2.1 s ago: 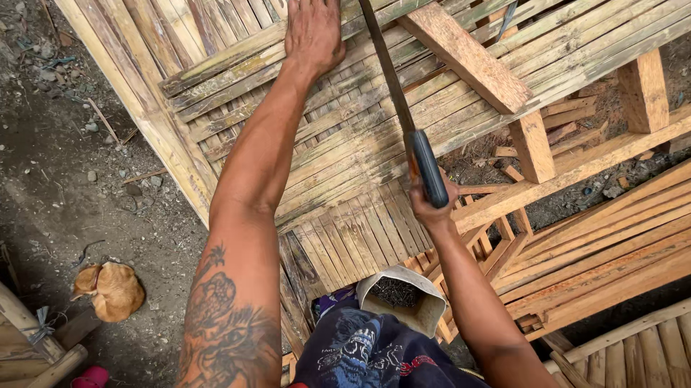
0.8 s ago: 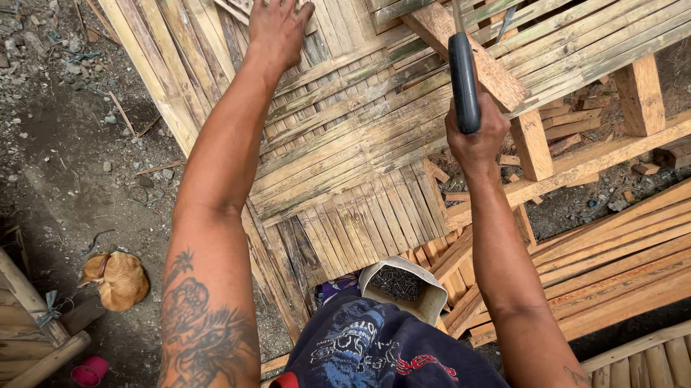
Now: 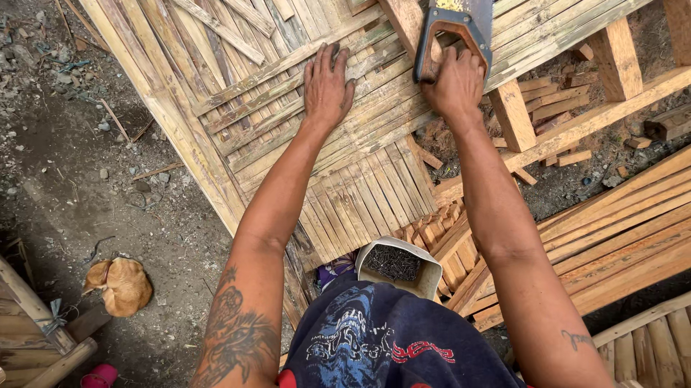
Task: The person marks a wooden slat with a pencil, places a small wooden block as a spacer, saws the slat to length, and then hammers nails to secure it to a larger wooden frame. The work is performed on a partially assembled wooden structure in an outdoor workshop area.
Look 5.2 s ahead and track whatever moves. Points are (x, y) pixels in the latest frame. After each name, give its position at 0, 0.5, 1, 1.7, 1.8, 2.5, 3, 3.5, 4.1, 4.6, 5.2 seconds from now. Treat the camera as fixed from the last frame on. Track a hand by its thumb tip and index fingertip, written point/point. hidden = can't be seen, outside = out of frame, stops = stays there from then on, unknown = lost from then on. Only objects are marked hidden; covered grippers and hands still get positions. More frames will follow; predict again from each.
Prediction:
hand saw with black and orange handle: (459, 13) (487, 106) (503, 128) (474, 40) (461, 49) (415, 98) (402, 76) (400, 66) (396, 59) (395, 61) (416, 110)
wooden spacer block: (412, 27) (421, 96) (438, 122) (435, 70) (436, 76) stops
bundle of long greenish bamboo slats: (362, 52) (362, 66) (380, 54) (380, 45) (375, 53) (387, 55) (378, 51) (370, 54) (367, 67) (360, 62) (369, 62)
left hand: (353, 86)/(344, 53) (352, 88)/(324, 34) (337, 84)/(329, 41) (352, 64)/(334, 27) (354, 43)/(334, 18) (360, 33)/(351, 26) (360, 31)/(349, 33) (357, 32)/(350, 32) (358, 84)/(348, 35) (347, 81)/(344, 38) (352, 80)/(345, 39)
right hand: (425, 93)/(450, 61) (453, 193)/(474, 165) (462, 210)/(483, 182) (443, 102)/(456, 84) (441, 108)/(456, 100) (429, 166)/(432, 156) (415, 147)/(419, 148) (410, 126)/(412, 130) (401, 112)/(405, 116) (405, 121)/(406, 125) (426, 166)/(424, 156)

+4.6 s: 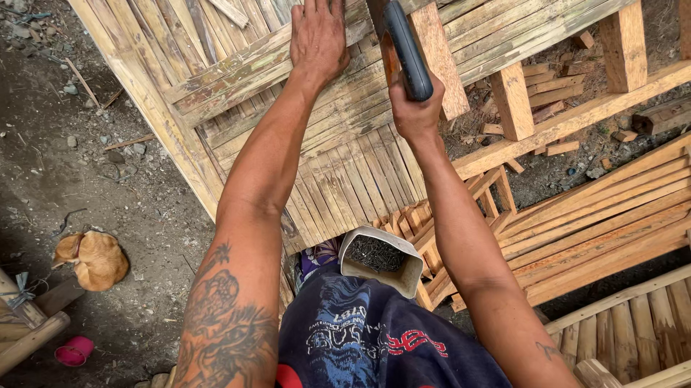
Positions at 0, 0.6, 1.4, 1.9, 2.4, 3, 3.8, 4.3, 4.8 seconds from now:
hand saw with black and orange handle: (396, 27) (417, 85) (406, 41) (411, 86) (404, 81) (386, 24) (385, 5) (395, 36) (393, 44)
bundle of long greenish bamboo slats: (358, 24) (373, 24) (387, 7) (376, 7) (398, 2) (371, 20) (368, 24) (365, 31) outside
left hand: (342, 47)/outside (347, 47)/outside (344, 35)/outside (350, 41)/outside (351, 49)/outside (342, 45)/outside (351, 56)/(350, 4) (344, 45)/outside (335, 30)/outside
right hand: (403, 97)/(404, 102) (423, 148)/(421, 137) (412, 117)/(411, 113) (422, 151)/(423, 136) (414, 137)/(415, 129) (403, 123)/(404, 120) (401, 97)/(402, 100) (405, 115)/(406, 113) (403, 95)/(403, 98)

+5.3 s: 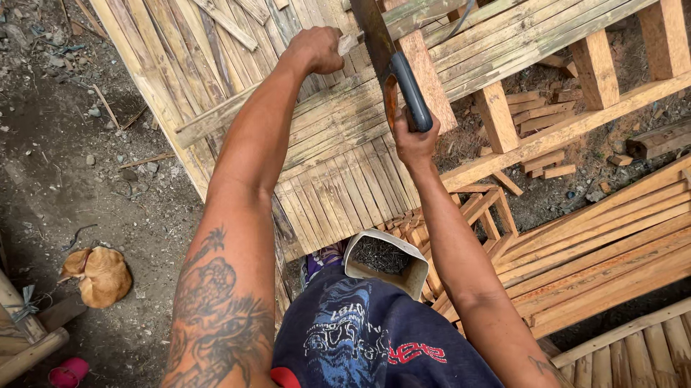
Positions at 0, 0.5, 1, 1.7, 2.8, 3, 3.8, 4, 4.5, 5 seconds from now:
hand saw with black and orange handle: (389, 56) (367, 33) (446, 38) (420, 108) (474, 148) (463, 169) (469, 170) (472, 179) (465, 149) (452, 138)
wooden spacer block: (421, 65) (421, 65) (421, 65) (386, 113) (447, 125) (440, 159) (427, 184) (433, 174) (421, 141) (421, 135)
bunch of short bamboo pieces: (259, 95) (228, 82) (221, 10) (281, 74) stops
bundle of long pale bamboo slats: (367, 99) (367, 99) (367, 99) (355, 140) (387, 116) (398, 118) (423, 123) (420, 117) (425, 93) (478, 99)
left hand: (335, 63)/(335, 43) (318, 84)/(316, 79) (278, 52)/(296, 9) (334, 133)/(318, 101) (344, 120)/(325, 83) (347, 113)/(325, 64) (347, 115)/(330, 91) (348, 107)/(331, 70) (341, 106)/(322, 59) (350, 113)/(331, 83)
right hand: (399, 117)/(401, 122) (374, 104)/(376, 94) (425, 101)/(435, 97) (402, 192)/(409, 173) (462, 228)/(471, 228) (470, 260)/(480, 259) (489, 269)/(488, 263) (476, 269)/(485, 271) (462, 235)/(470, 236) (444, 230)/(451, 231)

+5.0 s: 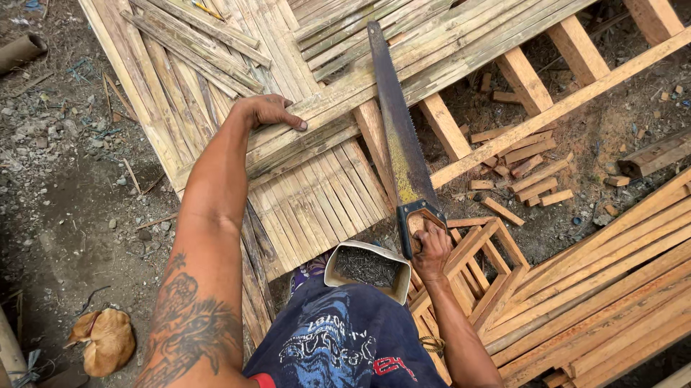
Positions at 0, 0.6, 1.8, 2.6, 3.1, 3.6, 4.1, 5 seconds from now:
hand saw with black and orange handle: (404, 145) (405, 132) (356, 108) (358, 121) (364, 142) (359, 137) (353, 134) (341, 96)
wooden spacer block: (376, 145) (369, 127) stops
bundle of long pale bamboo slats: (373, 78) (371, 85) (333, 95) (337, 103) (342, 101) (336, 99) stops
left hand: (305, 127)/(292, 110) (309, 135)/(291, 107) (322, 94)/(307, 95) (325, 98)/(316, 98) stops
right hand: (413, 233)/(418, 231) (411, 192)/(421, 194) (379, 151)/(387, 152) (377, 167)/(385, 165) (386, 200)/(394, 200) (378, 181)/(380, 175) (376, 177)/(378, 161) (358, 145)/(360, 145)

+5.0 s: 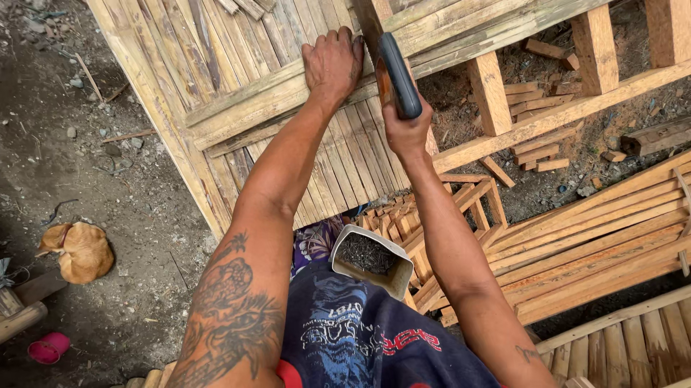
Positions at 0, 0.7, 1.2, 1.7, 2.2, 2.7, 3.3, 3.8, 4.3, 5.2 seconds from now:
hand saw with black and orange handle: (383, 45) (400, 116) (400, 118) (400, 132) (396, 106) (394, 75) (386, 62) (392, 99) (377, 96) (438, 70)
wooden spacer block: (419, 97) (419, 97) (419, 97) (419, 97) (419, 97) (419, 97) (419, 97) (419, 97) (419, 97) (392, 78)
bundle of long pale bamboo slats: (367, 48) (376, 59) (372, 56) (367, 49) (365, 54) (368, 55) (366, 69) (369, 62) (449, 38) (449, 38)
bunch of short pale bamboo pieces: hidden hidden hidden hidden hidden hidden hidden hidden (264, 99) (277, 34)
bundle of long weathered bamboo slats: (367, 86) (367, 86) (367, 86) (367, 86) (367, 86) (367, 86) (367, 86) (367, 86) (367, 86) (344, 99)
left hand: (360, 40)/(347, 38) (347, 76)/(348, 29) (345, 81)/(345, 33) (343, 77)/(342, 30) (342, 76)/(343, 27) (350, 83)/(350, 35) (344, 79)/(349, 36) (339, 76)/(345, 32) (320, 67)/(322, 24) (325, 128)/(317, 82)
right hand: (392, 114)/(395, 114) (417, 194)/(418, 192) (416, 191)/(413, 184) (419, 197)/(424, 176) (409, 164)/(413, 143) (401, 142)/(402, 134) (387, 122)/(388, 122) (399, 160)/(401, 157) (395, 147)/(396, 142) (414, 156)/(431, 116)

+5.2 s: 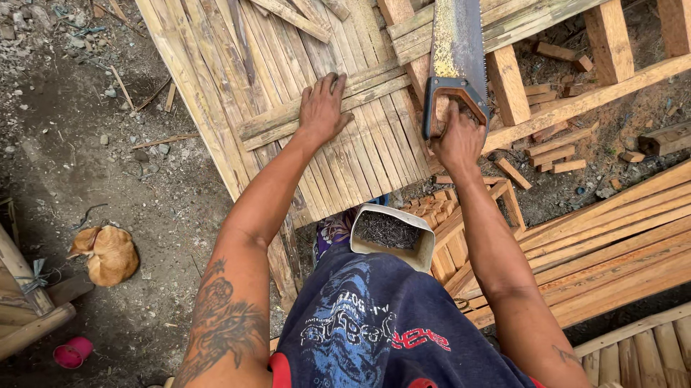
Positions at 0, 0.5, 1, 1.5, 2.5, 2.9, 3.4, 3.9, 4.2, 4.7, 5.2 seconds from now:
hand saw with black and orange handle: (458, 59) (453, 124) (516, 150) (494, 139) (466, 98) (446, 106) (428, 111) (425, 86) (424, 80) (433, 118) (422, 86)
wooden spacer block: (417, 65) (389, 101) (476, 129) (450, 121) (462, 97) stops
bundle of long weathered bamboo slats: (373, 84) (366, 110) (394, 122) (418, 105) (409, 66) (432, 70) (430, 58) (425, 49) (419, 48) (414, 43) (416, 42)
left hand: (350, 118)/(344, 73) (341, 112)/(334, 81) (351, 88)/(335, 58) (355, 99)/(333, 64) (387, 56)/(376, 49) (390, 56)/(378, 50) (388, 50)/(376, 50) (390, 48)/(379, 47) (388, 54)/(375, 54) stops
right hand: (436, 143)/(452, 104) (443, 216)/(451, 184) (473, 240)/(482, 219) (467, 217)/(469, 213) (465, 156)/(474, 155) (455, 161)/(461, 162) (437, 169)/(443, 168) (432, 144)/(432, 146) (432, 135)/(431, 134) (455, 172)/(454, 160) (430, 128)/(428, 121)

